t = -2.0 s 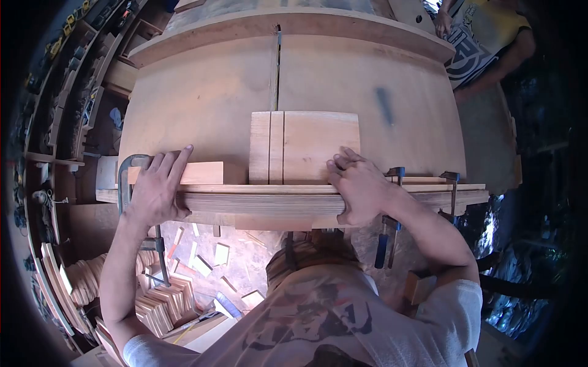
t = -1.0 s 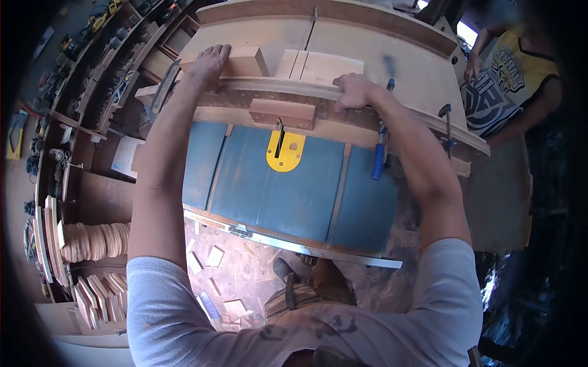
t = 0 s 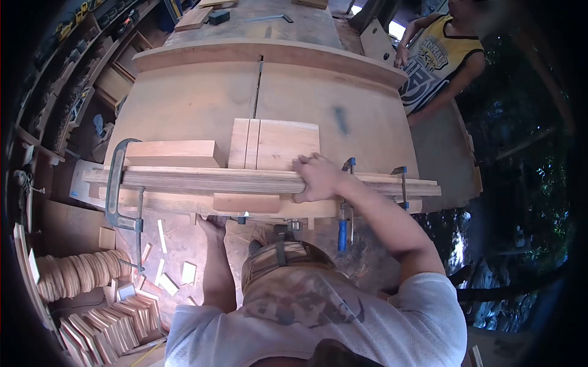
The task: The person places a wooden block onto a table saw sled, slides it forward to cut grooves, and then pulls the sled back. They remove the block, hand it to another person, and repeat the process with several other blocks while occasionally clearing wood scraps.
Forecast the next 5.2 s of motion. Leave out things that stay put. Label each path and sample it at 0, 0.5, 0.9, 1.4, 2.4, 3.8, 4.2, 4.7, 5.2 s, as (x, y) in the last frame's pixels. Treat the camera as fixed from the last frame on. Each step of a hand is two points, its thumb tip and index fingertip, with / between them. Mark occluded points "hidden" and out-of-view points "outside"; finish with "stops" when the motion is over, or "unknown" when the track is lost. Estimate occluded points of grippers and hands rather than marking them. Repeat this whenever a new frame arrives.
grooved wooden block: (275, 147) (273, 146) (271, 143) (276, 144) (293, 146) (319, 106) (314, 110) stops
left hand: (194, 211)/(212, 204) (209, 272)/(217, 276) (238, 284)/(235, 287) (228, 277)/(223, 280) (237, 268)/(194, 274) (246, 254)/(241, 251) (247, 257)/(242, 254) (250, 261)/(257, 263) (213, 241)/(206, 232)
right hand: (298, 199)/(300, 169) (298, 145)/(309, 123) (308, 146)/(307, 121) (318, 152)/(318, 133) (331, 153)/(326, 133) (354, 124)/(344, 104) (347, 135)/(337, 106) (345, 139)/(336, 106) (354, 138)/(358, 111)

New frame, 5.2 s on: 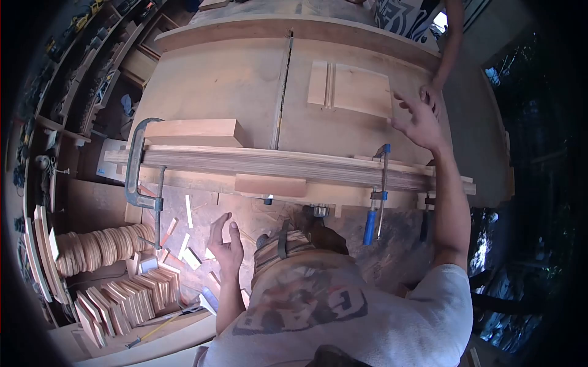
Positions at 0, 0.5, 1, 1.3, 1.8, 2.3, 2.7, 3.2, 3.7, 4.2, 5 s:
grooved wooden block: (349, 89) (349, 89) (349, 89) (349, 89) (349, 89) (349, 89) (349, 89) (349, 89) (349, 89) (348, 89) (316, 112)
left hand: (233, 223)/(226, 214) (207, 115)/(207, 111) (205, 117)/(208, 116) (207, 117)/(208, 118) (204, 117)/(208, 116) (207, 117)/(207, 118) (206, 117)/(207, 118) (205, 118)/(206, 119) (280, 96)/(273, 80) (332, 95)/(306, 88) (280, 113)/(266, 108)
right hand: (390, 122)/(395, 93) (288, 242)/(292, 236) (260, 198)/(275, 195) (260, 198)/(277, 195) (258, 199)/(274, 195) (259, 199)/(274, 195) (259, 199)/(274, 195) (254, 270)/(256, 256) (401, 103)/(413, 107) (373, 100)/(380, 97) (358, 117)/(348, 102)

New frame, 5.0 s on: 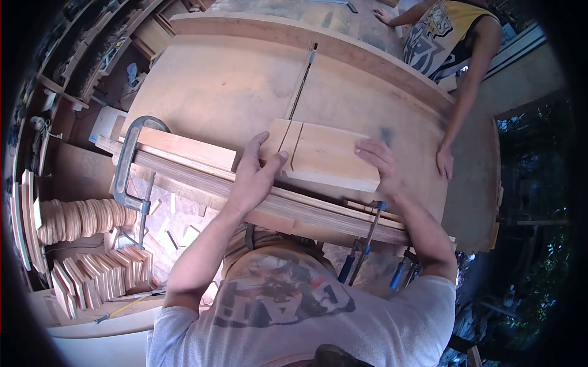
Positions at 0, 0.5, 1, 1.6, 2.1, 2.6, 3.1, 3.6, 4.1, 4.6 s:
grooved wooden block: (322, 154) (309, 152) (303, 160) (303, 150) (305, 148) (301, 143) (301, 143) (300, 158) stops
left hand: (284, 155)/(270, 139) (295, 181)/(283, 139) (255, 119)/(250, 100) (261, 141)/(258, 124) (270, 145)/(262, 130) (258, 154)/(261, 136) (259, 150)/(254, 131) (165, 196)/(151, 161) (219, 188)/(234, 186) (210, 188)/(227, 191)
right hand: (362, 166)/(357, 150) (357, 173)/(335, 163) (341, 166)/(350, 132) (335, 156)/(345, 137) (338, 166)/(345, 139) (340, 169)/(344, 139) (341, 168)/(345, 139) (323, 226)/(314, 190) (327, 223)/(315, 174) (324, 228)/(317, 175)

